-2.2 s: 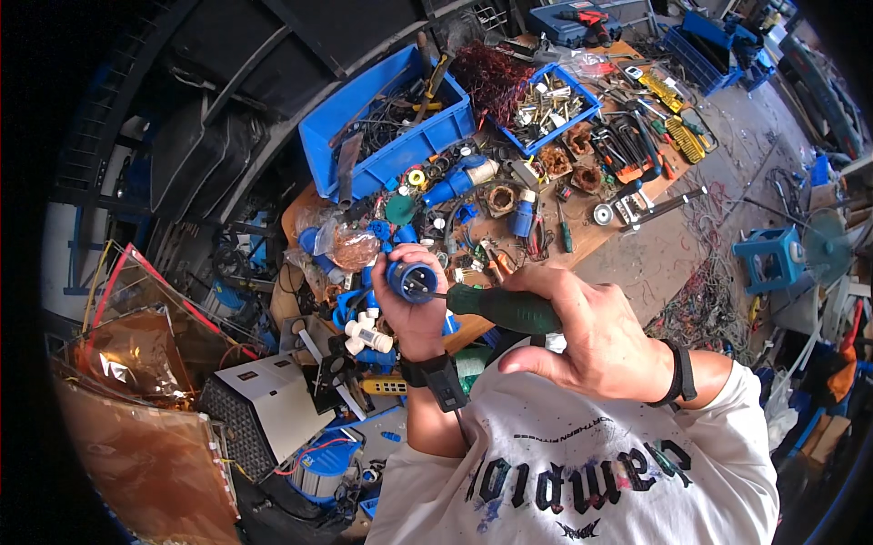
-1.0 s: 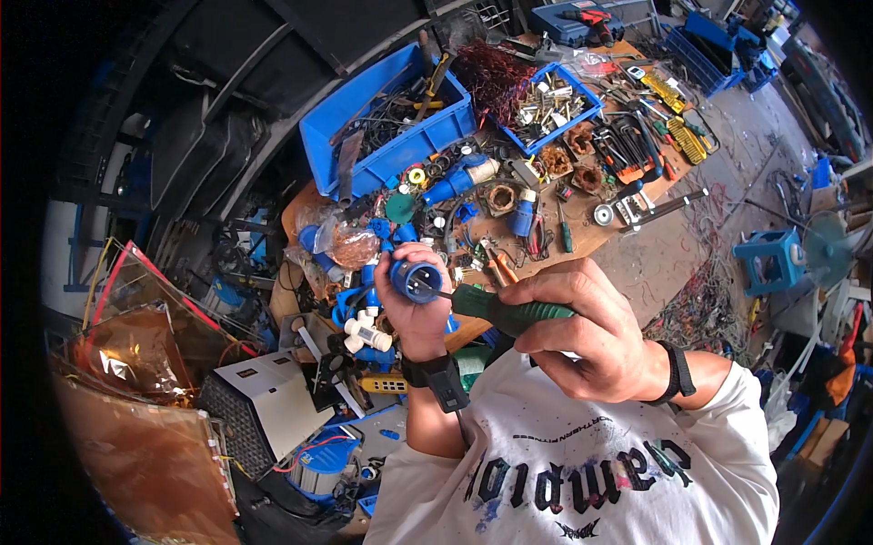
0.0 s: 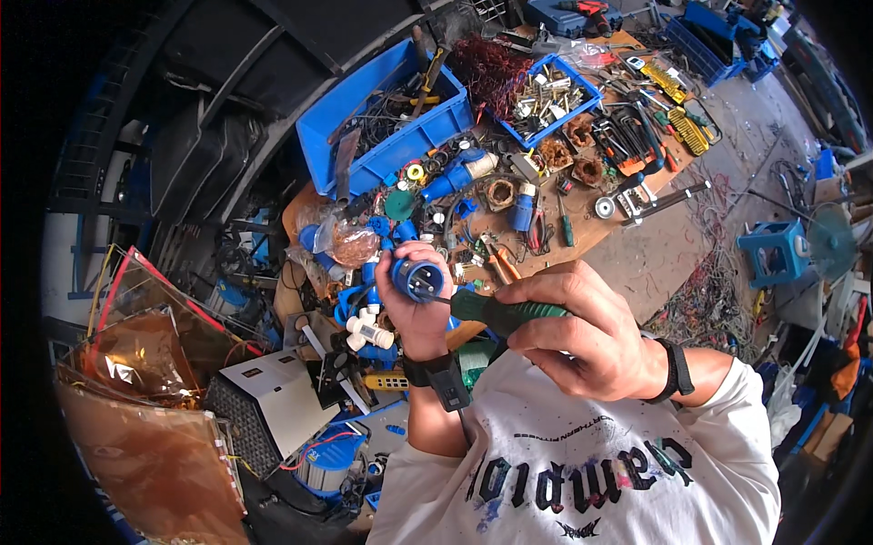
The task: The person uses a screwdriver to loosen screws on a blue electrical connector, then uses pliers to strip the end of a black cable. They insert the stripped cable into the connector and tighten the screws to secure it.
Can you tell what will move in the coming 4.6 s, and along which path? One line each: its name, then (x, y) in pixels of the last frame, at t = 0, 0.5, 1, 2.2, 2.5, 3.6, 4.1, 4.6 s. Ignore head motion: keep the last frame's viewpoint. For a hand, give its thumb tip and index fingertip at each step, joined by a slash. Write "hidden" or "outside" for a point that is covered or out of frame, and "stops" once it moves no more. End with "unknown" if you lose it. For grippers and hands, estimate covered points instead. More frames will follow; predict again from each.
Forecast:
blue industrial plug connector: (417, 279) (418, 276) (419, 278) (421, 278) (421, 278) (426, 273) (426, 274) (435, 273)
large green-handled screwdriver: (494, 312) (494, 310) (495, 318) (495, 317) (498, 313) (484, 303) (497, 302) (513, 292)
left hand: (383, 257)/(395, 252) (384, 250)/(396, 249) (383, 252)/(396, 251) (385, 254)/(398, 251) (384, 253)/(398, 250) (390, 247)/(403, 247) (391, 247)/(404, 245) (398, 244)/(411, 243)
right hand: (527, 347)/(517, 338) (526, 350)/(519, 338) (522, 354)/(521, 345) (523, 352)/(522, 343) (526, 351)/(525, 341) (535, 347)/(508, 318) (537, 340)/(527, 315) (540, 328)/(538, 291)

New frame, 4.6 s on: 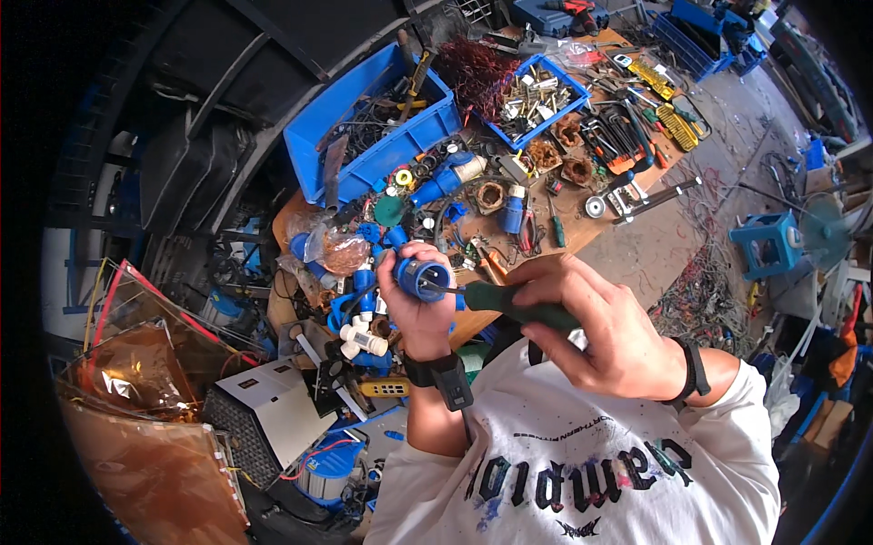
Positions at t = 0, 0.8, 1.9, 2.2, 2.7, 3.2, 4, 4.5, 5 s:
blue industrial plug connector: (424, 279) (463, 242) (418, 243) (420, 247) (440, 220) (436, 210) (451, 236) (481, 255) (487, 256)
large green-handled screwdriver: (502, 300) (581, 204) (601, 204) (590, 223) (569, 230) (550, 219) stops
white cable gland nut: hidden hidden (379, 236) (381, 237) (404, 210) hidden hidden (442, 250) (452, 250)
thick black cable: hidden hidden hidden hidden hidden (389, 196) (405, 217) (400, 244) (401, 243)
left hand: (386, 252)/(399, 250) (428, 216)/(439, 219) (405, 216)/(395, 230) (408, 223)/(386, 239) (406, 214)/(423, 206) (401, 203)/(421, 188) (411, 235)/(436, 212) (449, 248)/(469, 244) (424, 238)/(448, 245)
right hand: (532, 335)/(528, 298) (606, 234)/(602, 207) (619, 201)/(612, 206) (603, 219)/(598, 223) (582, 228)/(578, 233) (558, 232)/(564, 226) (525, 222)/(511, 207) (494, 271)/(486, 243) (500, 275)/(493, 270)

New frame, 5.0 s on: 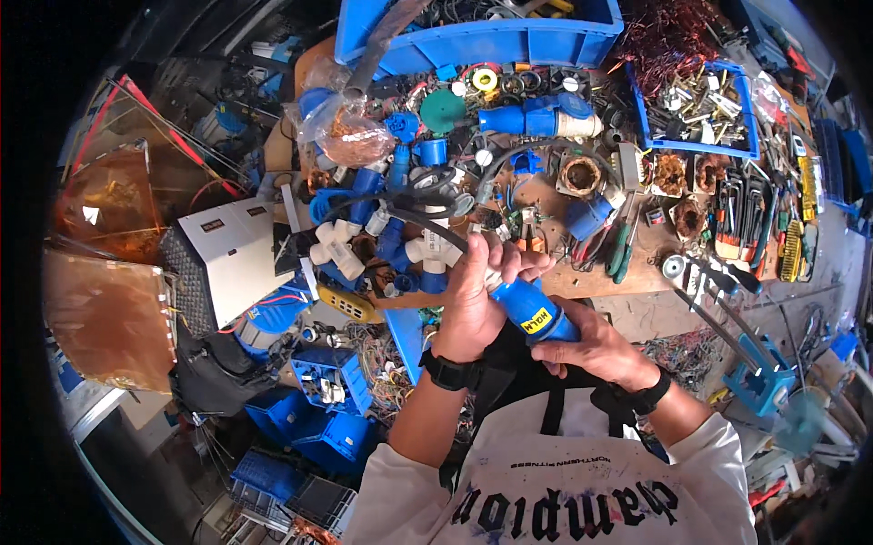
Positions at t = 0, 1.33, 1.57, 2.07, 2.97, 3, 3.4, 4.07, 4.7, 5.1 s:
blue industrial plug connector: (535, 312) (530, 316) (540, 324) (546, 332) (536, 334) (536, 333) (518, 323) (531, 321) (555, 319) (554, 318)
white cable gland nut: (494, 279) hidden (514, 292) (531, 310) (520, 306) (519, 303) (513, 298) (500, 288) (518, 278) (518, 276)
thick black cable: (426, 223) (440, 228) (448, 230) (432, 239) (409, 224) (411, 226) (420, 229) (433, 237) (449, 239) (456, 241)
left hand: (464, 237)/(492, 264) (487, 238)/(500, 275) (501, 243)/(522, 277) (440, 247)/(479, 242) (427, 232)/(450, 252) (432, 231)/(457, 249) (481, 242)/(487, 278) (488, 252)/(507, 269) (513, 279)/(522, 246) (511, 278)/(532, 252)
right hand: (533, 350)/(529, 310) (527, 360)/(537, 316) (532, 366)/(537, 323) (533, 367)/(534, 325) (527, 376)/(519, 344) (528, 375)/(519, 346) (524, 364)/(521, 347) (530, 362)/(541, 330) (544, 355)/(556, 325) (542, 355)/(555, 322)

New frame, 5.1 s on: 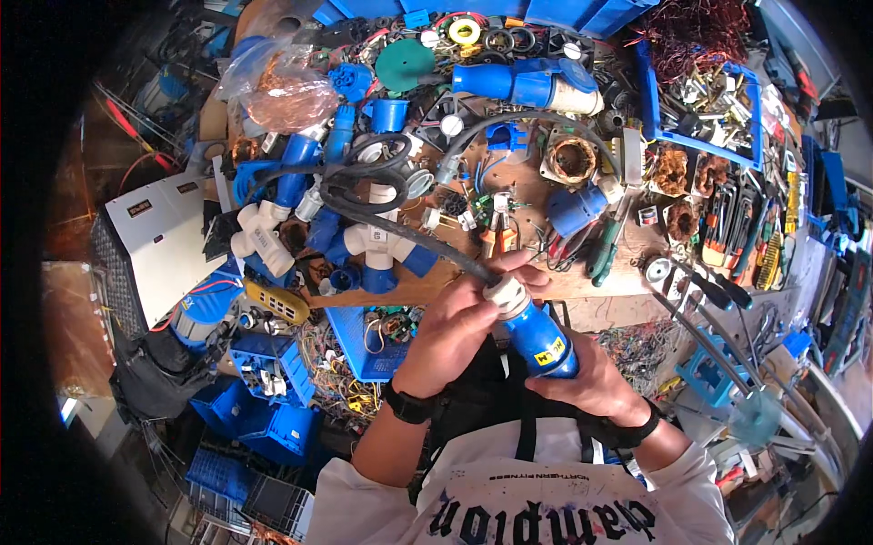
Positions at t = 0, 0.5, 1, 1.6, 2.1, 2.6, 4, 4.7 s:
white cable gland nut: (506, 296) (508, 297) (504, 298) (496, 294) (491, 298) (482, 297) (407, 243) (392, 237)
thick black cable: (413, 234) (414, 236) (413, 238) (406, 238) (404, 237) (400, 238) (376, 229) (364, 225)
left hand: (500, 303)/(523, 261) (508, 310)/(521, 260) (503, 314)/(521, 266) (502, 316)/(504, 274) (510, 315)/(501, 274) (504, 319)/(507, 276) (415, 250)/(446, 213) (444, 275)/(459, 264)

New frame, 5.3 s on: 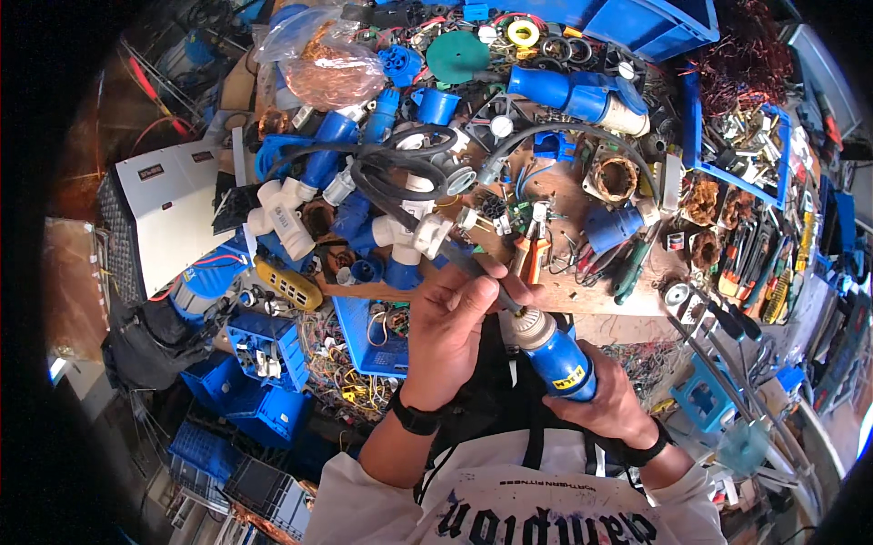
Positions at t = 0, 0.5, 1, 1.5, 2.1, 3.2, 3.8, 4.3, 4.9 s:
blue industrial plug connector: (558, 362) (558, 360) (553, 365) (556, 362) (547, 364) (557, 372) (556, 365) (559, 368) (579, 368)
white cable gland nut: (432, 234) (431, 234) (426, 227) (427, 223) (405, 220) (350, 180) stops
thick black cable: (404, 218) (408, 216) (409, 210) (407, 206) (435, 244) (449, 242) (444, 233) (444, 244) (453, 230)
left hand: (483, 281)/(502, 273) (490, 279)/(508, 270) (479, 275)/(500, 262) (485, 271)/(512, 263) (461, 268)/(490, 257) (531, 290)/(531, 347) (543, 276)/(536, 324) (522, 273)/(531, 327) (499, 236)/(512, 285)
right hand: (547, 403)/(561, 358) (545, 401)/(560, 354) (541, 408)/(557, 362) (544, 402)/(559, 357) (539, 407)/(554, 362) (538, 418)/(541, 371) (543, 395)/(557, 345) (544, 398)/(560, 352) (580, 456)/(638, 342)

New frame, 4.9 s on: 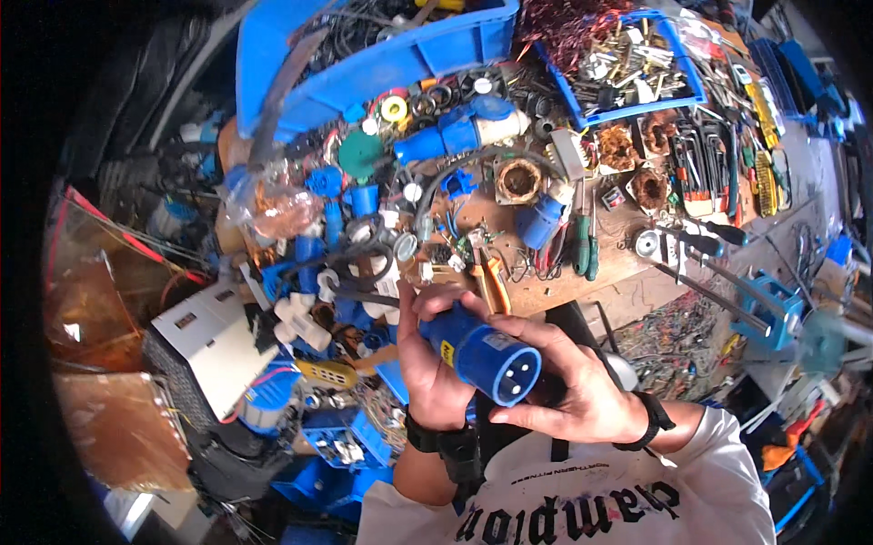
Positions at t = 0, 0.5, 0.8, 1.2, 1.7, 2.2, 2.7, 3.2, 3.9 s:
blue industrial plug connector: (480, 354) (461, 362) (467, 349) (469, 341) (484, 339) (485, 344) (488, 341) (485, 344) (507, 341)
thick black cable: (366, 296) (367, 299) (370, 297) (366, 296) (371, 300) (359, 304) (354, 309) (343, 313) hidden
left hand: (402, 285)/(417, 314) (385, 287)/(397, 313) (384, 288)/(398, 313) (370, 290)/(398, 315) (396, 305)/(436, 297) (399, 316)/(437, 323) (423, 319)/(442, 318) (423, 317)/(440, 311) unknown
right hand: (498, 422)/(503, 319) (515, 419)/(519, 373) (514, 402)/(524, 375) (524, 383)/(532, 364) (532, 377)/(540, 359) (539, 371)/(546, 358) (540, 362)/(548, 353) stops

